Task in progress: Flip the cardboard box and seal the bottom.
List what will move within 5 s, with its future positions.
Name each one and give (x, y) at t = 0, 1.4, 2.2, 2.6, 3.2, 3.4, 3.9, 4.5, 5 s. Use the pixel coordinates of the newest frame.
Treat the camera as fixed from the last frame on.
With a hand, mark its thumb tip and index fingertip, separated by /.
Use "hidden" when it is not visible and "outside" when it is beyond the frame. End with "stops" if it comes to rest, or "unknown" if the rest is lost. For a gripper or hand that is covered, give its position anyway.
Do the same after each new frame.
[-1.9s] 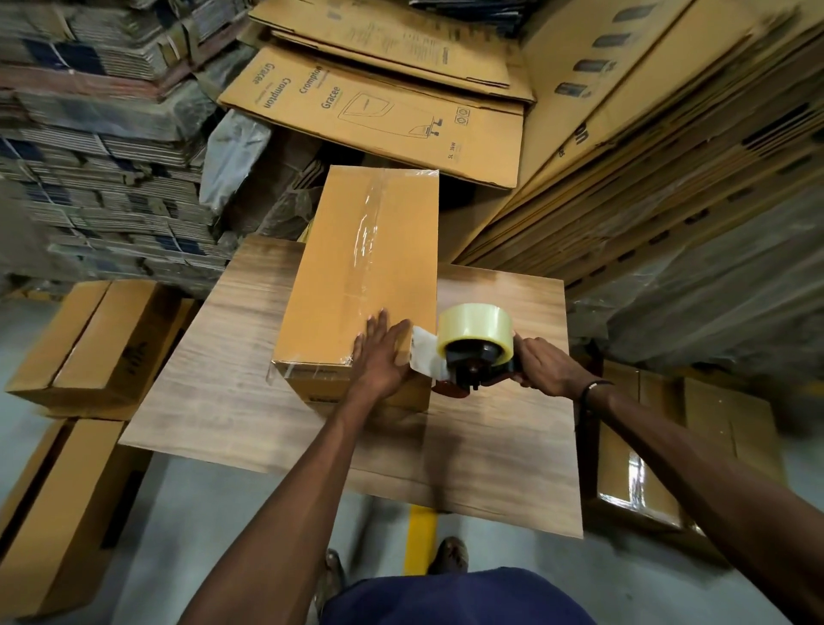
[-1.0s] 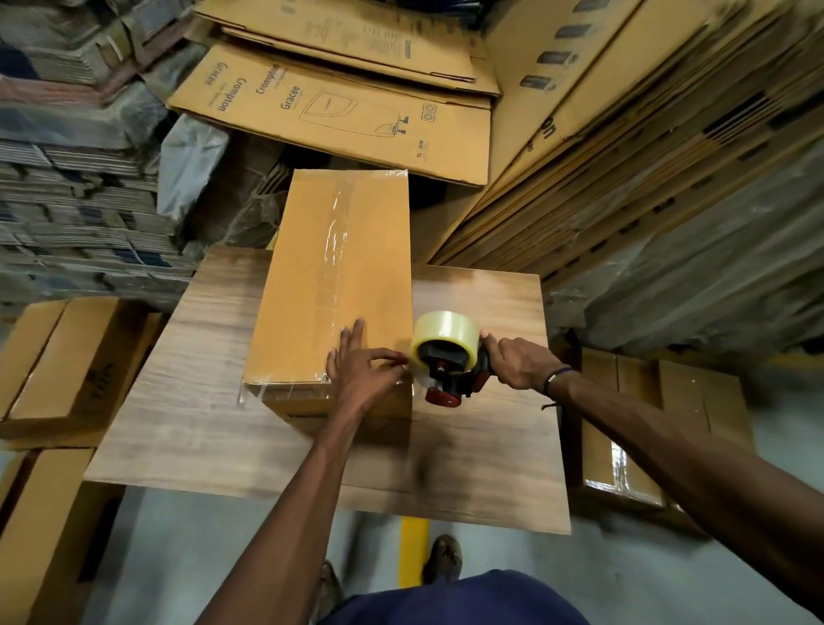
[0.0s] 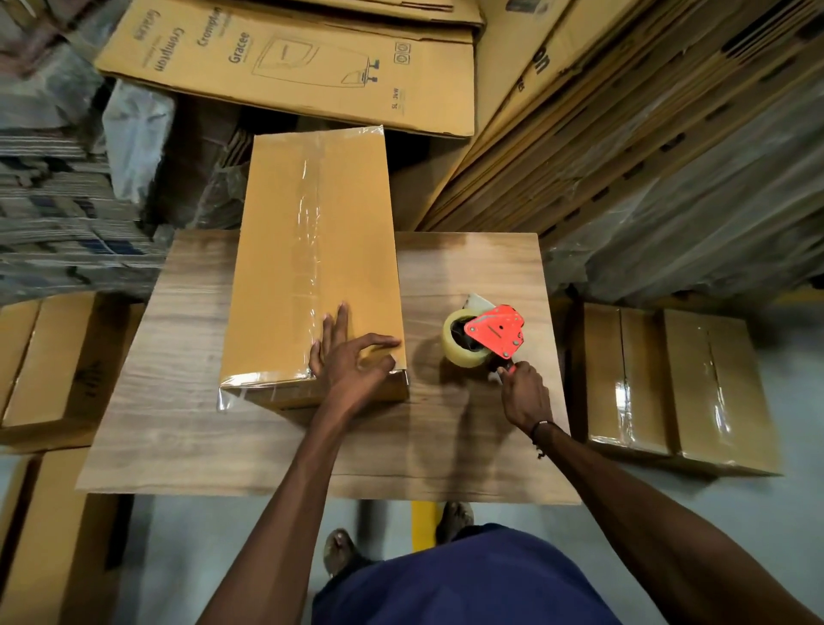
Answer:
taped brown cardboard box: (315, 264) (310, 275) (295, 276) (289, 277) stops
red tape dispenser with clear tape roll: (487, 336) (473, 352) stops
left hand: (393, 361)/(399, 339) (373, 351)/(374, 334) (312, 384)/(330, 360) (317, 383)/(323, 348) (240, 392)/(253, 349) (229, 394)/(253, 354) (209, 393)/(253, 352) (202, 390)/(243, 362) (217, 387)/(239, 356)
right hand: (504, 371)/(513, 378) (412, 351)/(409, 365) (349, 373)/(348, 361) (341, 382)/(335, 348) (376, 377)/(362, 341) (390, 377)/(360, 350) (400, 371)/(370, 352) (410, 370)/(374, 346) (400, 374)/(371, 349)

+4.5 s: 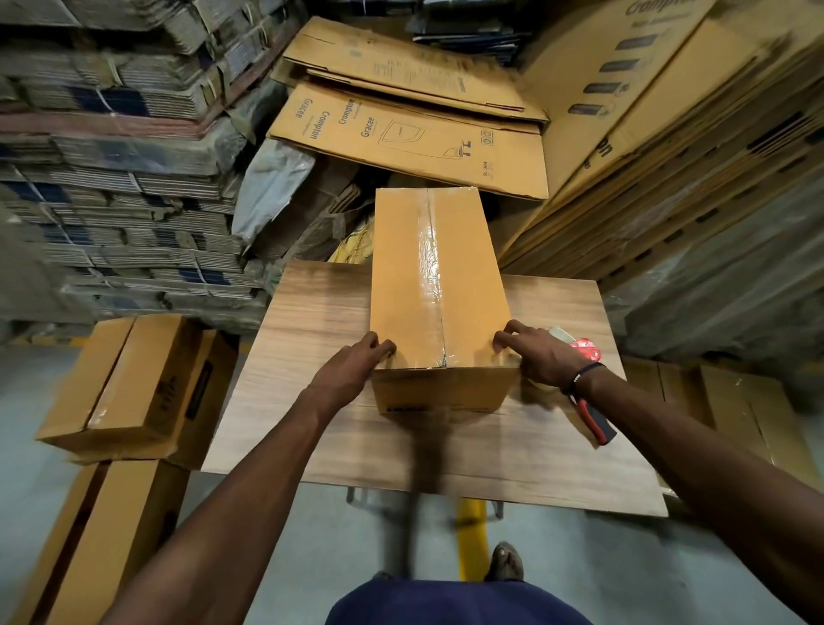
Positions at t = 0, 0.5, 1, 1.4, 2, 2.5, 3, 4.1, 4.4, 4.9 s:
left hand: (355, 373)/(390, 352) (367, 371)/(388, 347) (350, 373)/(380, 350) (346, 365)/(385, 347) (367, 375)/(383, 343) (362, 371)/(383, 338) (419, 368)/(364, 336) (381, 368)/(372, 358) (364, 374)/(371, 367) (420, 329)/(402, 297)
right hand: (526, 368)/(496, 347) (518, 372)/(495, 349) (520, 374)/(490, 349) (509, 382)/(491, 349) (503, 384)/(493, 353) (504, 372)/(492, 347) (475, 377)/(508, 335) (488, 364)/(507, 334) (489, 378)/(510, 350) (462, 328)/(475, 295)

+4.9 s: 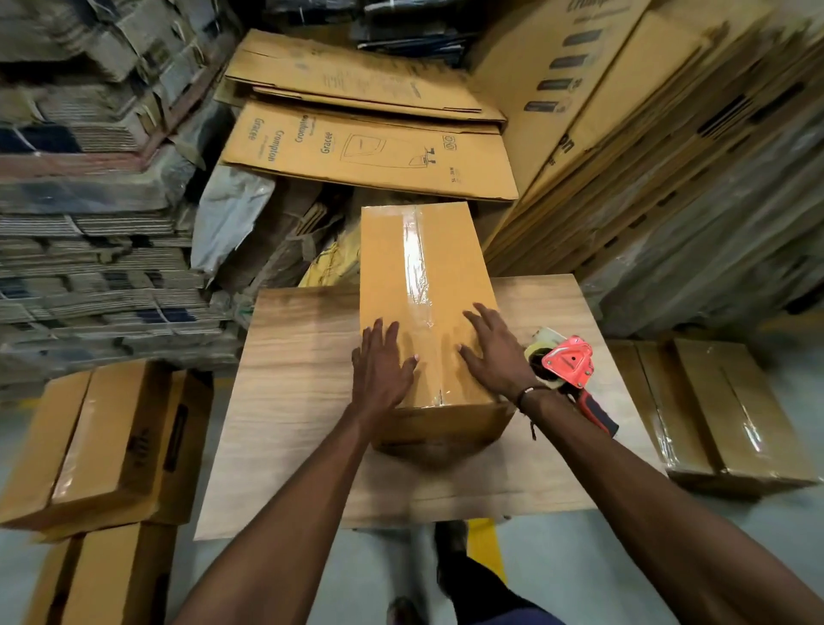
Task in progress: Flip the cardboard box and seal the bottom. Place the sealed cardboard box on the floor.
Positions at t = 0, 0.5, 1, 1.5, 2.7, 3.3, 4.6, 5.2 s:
taped brown cardboard box: (429, 316) (430, 302) (432, 300) (431, 300) (431, 305) (435, 306) outside outside
left hand: (417, 354)/(392, 322) (417, 297)/(362, 274) (423, 293)/(360, 290) (422, 297)/(359, 290) (396, 290)/(374, 299) (381, 288)/(364, 286) outside outside
right hand: (459, 346)/(467, 310) (427, 290)/(468, 254) (422, 283)/(479, 260) (423, 290)/(482, 259) (461, 294)/(474, 300) (478, 287)/(488, 288) outside outside

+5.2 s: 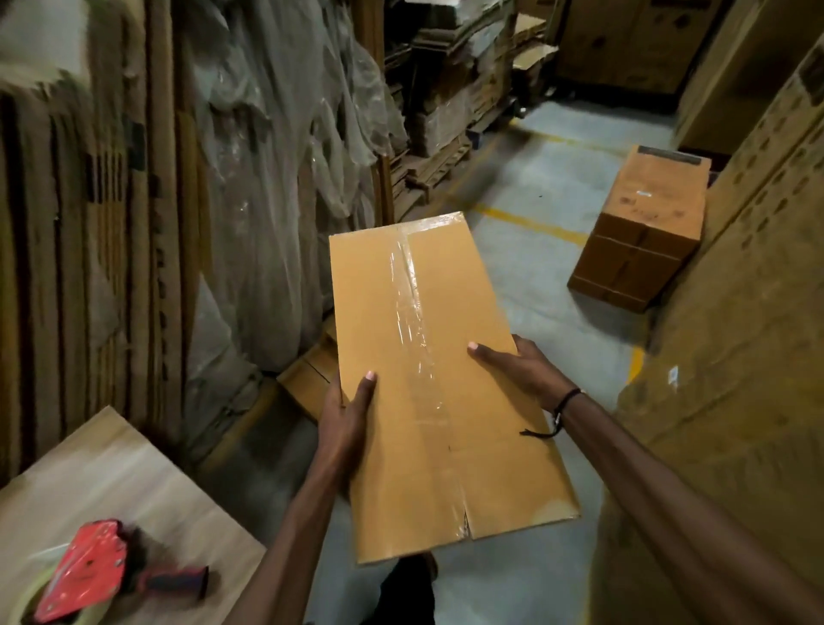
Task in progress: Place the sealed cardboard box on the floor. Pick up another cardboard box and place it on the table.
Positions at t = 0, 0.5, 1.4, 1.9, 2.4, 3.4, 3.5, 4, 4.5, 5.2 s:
taped brown cardboard box: (435, 384) (414, 298) (396, 304) (396, 321) (390, 317) stops
left hand: (369, 372)/(351, 361) (378, 295)/(356, 302) (378, 315)/(361, 322) (381, 332)/(366, 338) (365, 331)/(353, 337) (249, 460)/(235, 460) (220, 568)/(200, 575) outside unknown
right hand: (470, 346)/(479, 346) (435, 261)/(451, 268) (409, 287)/(416, 290) (408, 307)/(415, 305) (405, 286)/(411, 279) (269, 378)/(259, 381) (237, 460)/(229, 461) outside unknown

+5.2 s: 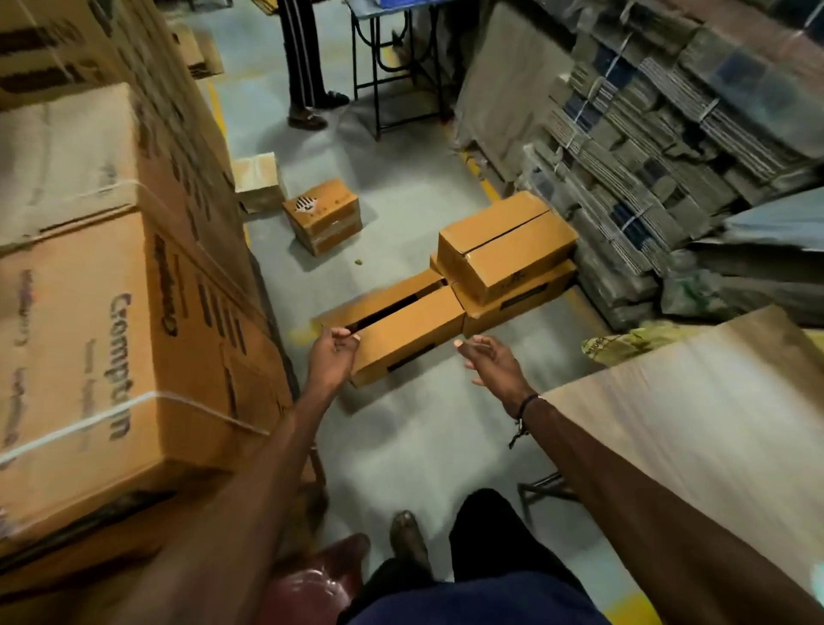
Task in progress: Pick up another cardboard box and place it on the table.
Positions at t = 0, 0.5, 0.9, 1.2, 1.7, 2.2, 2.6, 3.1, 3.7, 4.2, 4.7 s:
brown cardboard box with loose flaps: (393, 325) (393, 325) (393, 325) (393, 325) (392, 321) (370, 289) (386, 249) (531, 230) outside outside outside
left hand: (353, 337)/(349, 339) (343, 274)/(336, 276) (361, 285)/(352, 286) (376, 302)/(361, 294) (375, 310)/(367, 307) (351, 271)/(333, 269) (360, 220)/(337, 218) (514, 173)/(479, 166) outside outside outside
right hand: (459, 342)/(470, 339) (427, 272)/(445, 282) (408, 288)/(436, 306) (403, 313)/(433, 334) (396, 317)/(420, 331) (380, 276)/(409, 288) (405, 229)/(444, 246) (596, 213)/(653, 252) outside outside outside

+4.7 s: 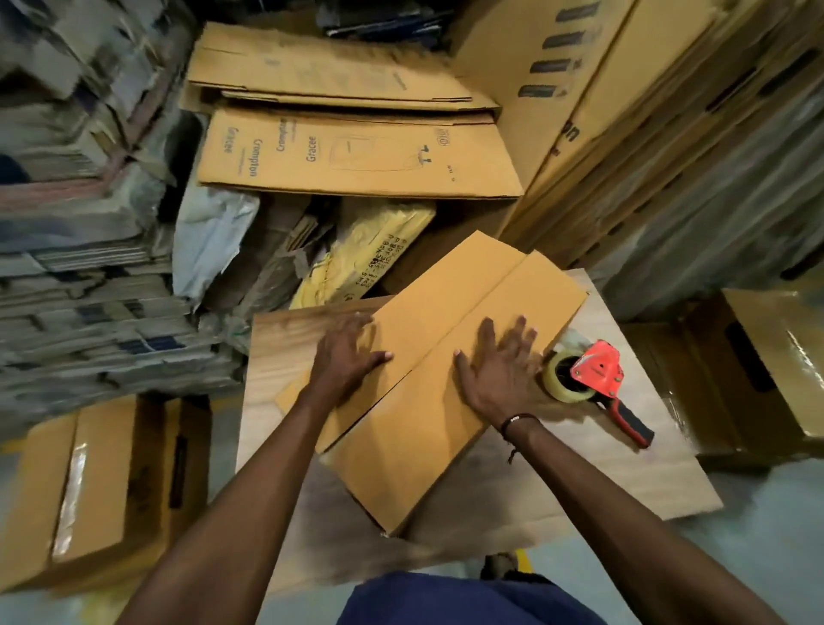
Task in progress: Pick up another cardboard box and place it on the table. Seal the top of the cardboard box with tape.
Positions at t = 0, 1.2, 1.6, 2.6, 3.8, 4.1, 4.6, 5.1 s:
red tape dispenser with clear tape roll: (590, 374) (590, 374) (590, 374) (586, 378) (482, 198) (387, 244) (302, 276) (312, 305)
brown cardboard box with loose flaps: (427, 365) (386, 363) (379, 363) (397, 370) stops
left hand: (391, 354)/(370, 324) (341, 386)/(333, 343) (369, 373)/(358, 335) (594, 350)/(591, 345) (459, 227)/(487, 242) (370, 305)/(381, 288) (247, 344)/(259, 332) (192, 358)/(198, 365)
right hand: (458, 352)/(489, 320) (394, 359)/(416, 323) (402, 360)/(419, 324) (608, 404)/(623, 398) (549, 186)/(533, 236) (435, 230)/(425, 281) (322, 280)/(332, 314) (327, 358)/(327, 339)

